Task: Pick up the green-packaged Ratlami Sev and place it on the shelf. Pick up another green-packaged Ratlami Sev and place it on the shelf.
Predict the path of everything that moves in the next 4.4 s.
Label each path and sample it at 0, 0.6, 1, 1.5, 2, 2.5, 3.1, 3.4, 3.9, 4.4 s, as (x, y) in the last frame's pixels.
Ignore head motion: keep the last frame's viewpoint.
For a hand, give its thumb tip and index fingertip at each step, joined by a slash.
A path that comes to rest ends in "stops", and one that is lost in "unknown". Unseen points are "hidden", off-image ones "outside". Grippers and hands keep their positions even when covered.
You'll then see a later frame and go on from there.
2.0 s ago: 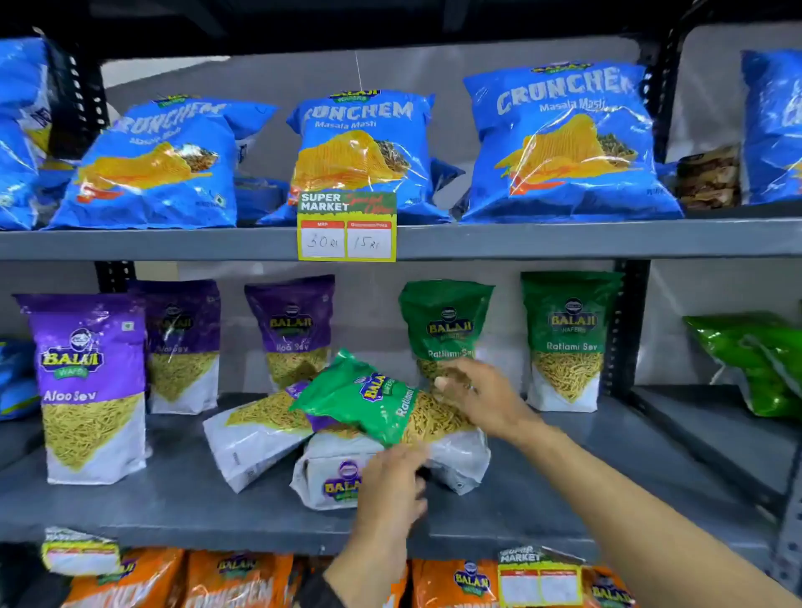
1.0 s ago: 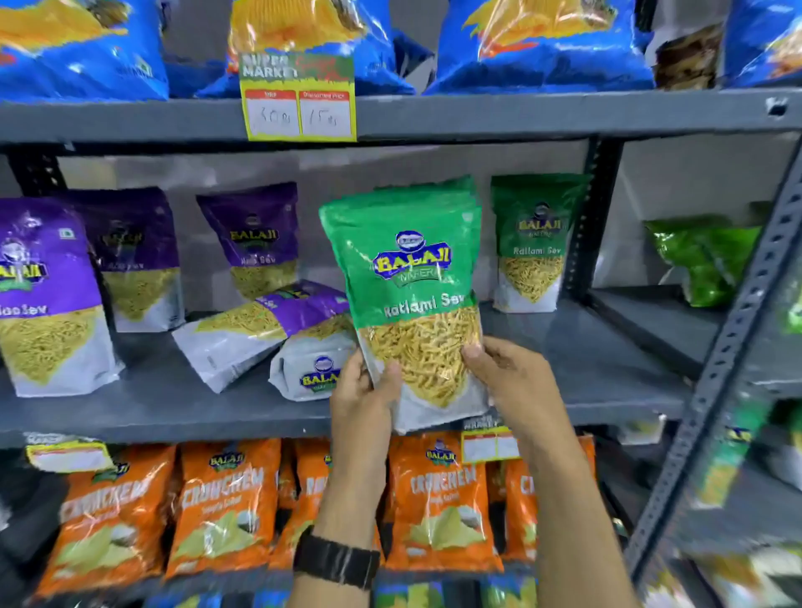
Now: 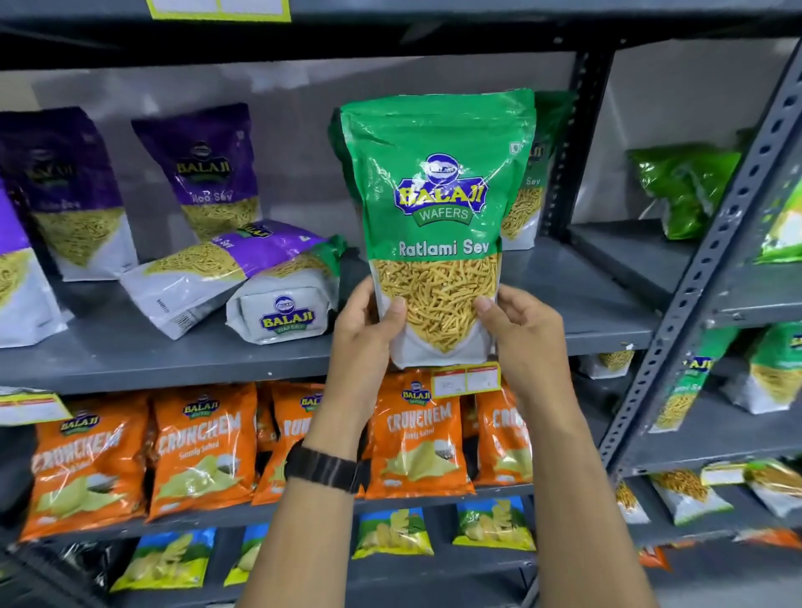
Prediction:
green Ratlami Sev pouch: (437, 229) (515, 199) (527, 194) (515, 201) stops
green Ratlami Sev pouch: (288, 295) (288, 295) (288, 295) (298, 295) (322, 294) (334, 274) (287, 288) (302, 289) (363, 200) (369, 214)
purple Aloo Sev pouch: (213, 270) (213, 270) (213, 270) (208, 265) (200, 280) stops
left hand: (402, 305)/(405, 277) (486, 254)/(488, 235) (429, 252)/(417, 225) (233, 266)/(246, 311) (295, 281)/(303, 299) (298, 360)/(287, 311) (232, 433)/(218, 351) (262, 409)/(239, 336) (350, 280)/(328, 230) (334, 277)/(317, 237)
right hand: (480, 301)/(470, 291) (538, 250)/(533, 239) (511, 265)/(513, 252) (303, 257)/(328, 283) (319, 268)/(338, 290) (351, 333)/(371, 301) (310, 413)/(349, 350) (325, 392)/(360, 339) (382, 271)/(400, 236) (390, 273)/(418, 241)

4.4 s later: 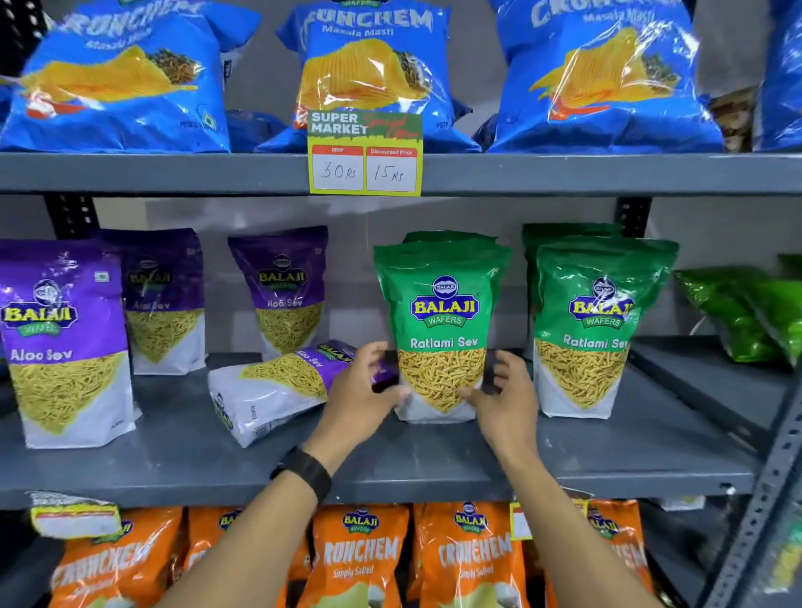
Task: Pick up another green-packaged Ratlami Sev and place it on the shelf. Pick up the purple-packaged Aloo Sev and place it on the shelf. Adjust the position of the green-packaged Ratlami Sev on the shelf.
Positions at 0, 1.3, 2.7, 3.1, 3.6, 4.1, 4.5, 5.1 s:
purple Aloo Sev pouch: (283, 387) (292, 402) (265, 325) (265, 341) (236, 344) (230, 347) (223, 346) (223, 346)
left hand: (406, 394)/(390, 352) (249, 485)/(253, 451) (244, 395)/(238, 364) (236, 405)/(234, 379) (211, 407)/(207, 384) (196, 407)/(195, 380) (272, 401)/(273, 389) (434, 390)/(423, 350)
right hand: (460, 391)/(488, 360) (323, 471)/(330, 411) (298, 394)/(298, 335) (282, 410)/(294, 374) (251, 411)/(269, 374) (246, 418)/(270, 370) (401, 414)/(415, 377) (468, 402)/(483, 373)

